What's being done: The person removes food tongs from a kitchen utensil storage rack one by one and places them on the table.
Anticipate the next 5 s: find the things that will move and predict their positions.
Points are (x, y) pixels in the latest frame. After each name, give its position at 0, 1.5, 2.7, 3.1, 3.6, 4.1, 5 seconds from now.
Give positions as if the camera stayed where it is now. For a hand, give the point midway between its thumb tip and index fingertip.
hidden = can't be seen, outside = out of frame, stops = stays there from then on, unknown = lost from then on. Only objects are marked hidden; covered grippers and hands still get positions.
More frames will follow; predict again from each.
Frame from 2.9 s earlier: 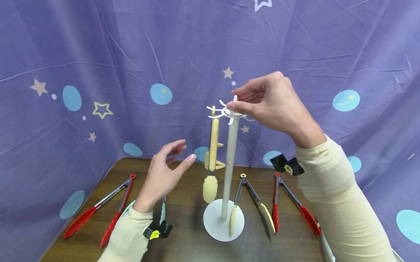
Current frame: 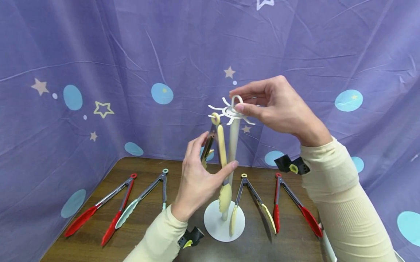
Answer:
yellow silicone-tipped tongs: (217, 157) (211, 158) (199, 165) (196, 169) (196, 174) (197, 183) (199, 194)
left hand: (218, 147) (213, 147) (198, 152) (194, 155) (192, 160) (193, 169) (195, 182)

